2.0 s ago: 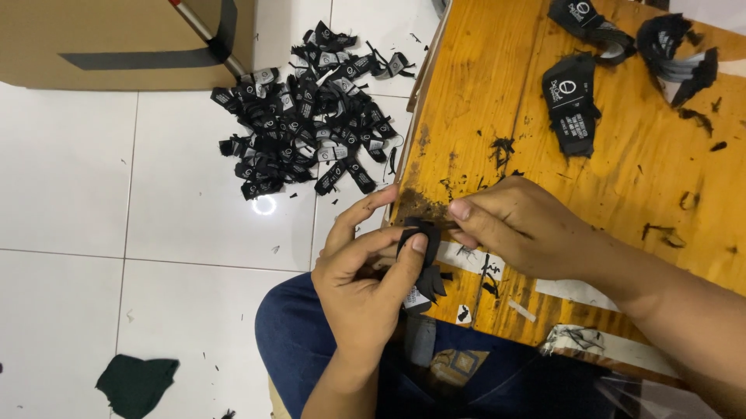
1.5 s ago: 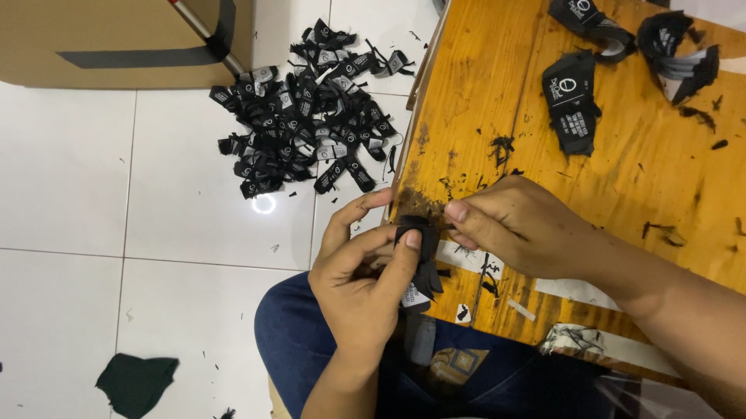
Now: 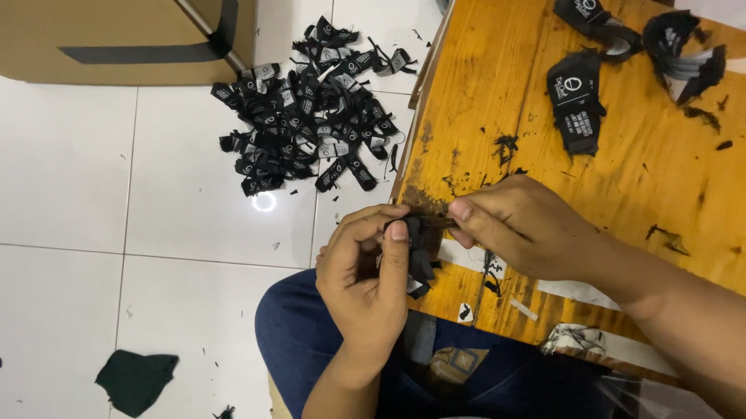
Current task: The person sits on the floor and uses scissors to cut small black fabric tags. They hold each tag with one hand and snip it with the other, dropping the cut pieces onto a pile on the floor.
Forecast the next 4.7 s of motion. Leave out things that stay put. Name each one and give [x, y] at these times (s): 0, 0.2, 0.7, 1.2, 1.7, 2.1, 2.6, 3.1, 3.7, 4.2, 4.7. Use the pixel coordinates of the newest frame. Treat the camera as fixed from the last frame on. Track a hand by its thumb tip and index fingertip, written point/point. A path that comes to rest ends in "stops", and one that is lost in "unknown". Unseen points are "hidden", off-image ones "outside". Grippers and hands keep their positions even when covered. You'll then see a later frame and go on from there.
black fabric piece with label: [416, 254] [417, 254] [424, 251] [425, 251] [425, 253] [429, 251] [441, 229] [435, 229] [445, 246] [444, 266] [448, 269]
small black thread snips: [449, 222] [449, 223] [450, 222] [450, 221] [451, 220] [474, 210] [508, 213] [513, 194] [521, 195] [502, 206] [498, 207]
left hand: [397, 226]/[399, 228] [395, 226]/[396, 228] [408, 226]/[409, 228] [411, 227]/[410, 227] [410, 226]/[412, 228] [415, 228]/[414, 228] [421, 244]/[430, 215] [436, 241]/[420, 218] [444, 240]/[437, 227] [444, 247]/[449, 236] [448, 246]/[449, 239]
right hand: [455, 209]/[465, 253] [454, 209]/[464, 252] [453, 208]/[468, 253] [455, 206]/[474, 255] [453, 206]/[474, 253] [478, 191]/[469, 239] [453, 235]/[447, 222] [459, 237]/[466, 215] [459, 231]/[461, 215] [454, 233]/[450, 231] [456, 221]/[465, 238]

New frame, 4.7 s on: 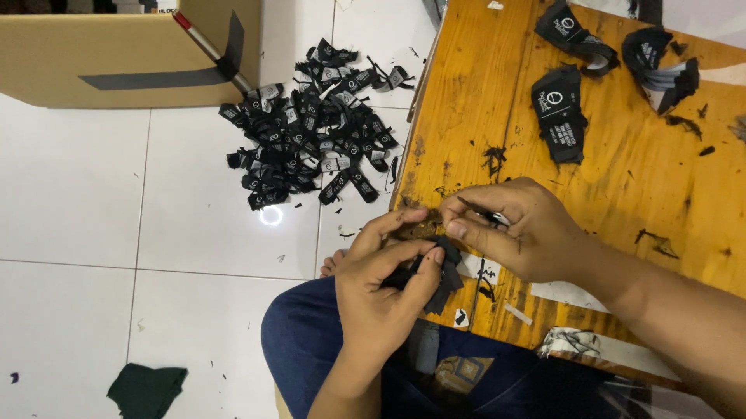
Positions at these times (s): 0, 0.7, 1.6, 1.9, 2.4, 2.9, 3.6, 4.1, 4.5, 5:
black fabric piece with label: [438, 272] [430, 258] [408, 257] [393, 253] [383, 246] stops
small black thread snips: [485, 213] [488, 217] [485, 224] [494, 201] [438, 229] stops
left hand: [438, 250]/[439, 243] [418, 242]/[421, 234] [437, 253]/[435, 248] [410, 239]/[416, 237] [397, 233]/[399, 226] stops
right hand: [446, 227]/[455, 243] [442, 250]/[434, 228] [440, 243]/[433, 241] [468, 219]/[451, 235] [441, 220]/[459, 261] [439, 226]/[462, 265] stops

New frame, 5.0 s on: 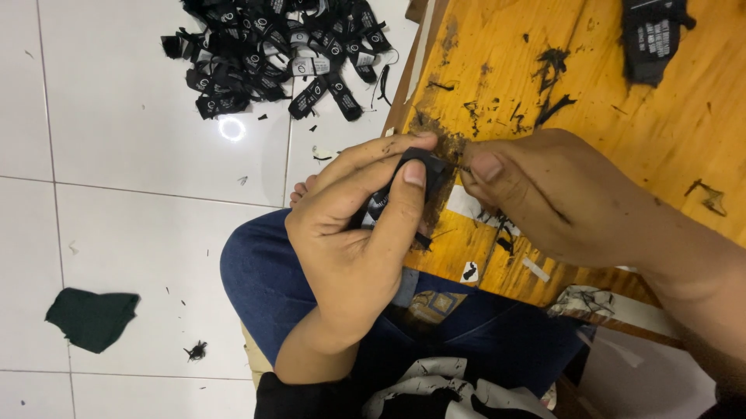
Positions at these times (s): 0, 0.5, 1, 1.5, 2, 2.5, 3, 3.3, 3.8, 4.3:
black fabric piece with label: [394, 190] [395, 190] [399, 191] [400, 192] [399, 193] [410, 198] stops
small black thread snips: [462, 168] [462, 168] [458, 167] [458, 170] [459, 170] [458, 171] [459, 170] [459, 170] [457, 170] [519, 139]
left hand: [415, 163]/[430, 154] [416, 165]/[431, 161] [421, 169]/[433, 157] [425, 167]/[438, 161] [423, 171]/[435, 165] [435, 181]/[445, 178] [439, 181]/[445, 181] [438, 180]/[445, 181] [439, 182]/[446, 182] [434, 176]/[445, 163]
right hand: [475, 169]/[495, 216] [475, 167]/[496, 215] [472, 173]/[492, 215] [470, 171]/[496, 214] [470, 172]/[496, 214] [469, 176]/[491, 215] [471, 174]/[489, 216] [470, 173]/[494, 216] [468, 178]/[493, 218] [486, 173]/[493, 192]

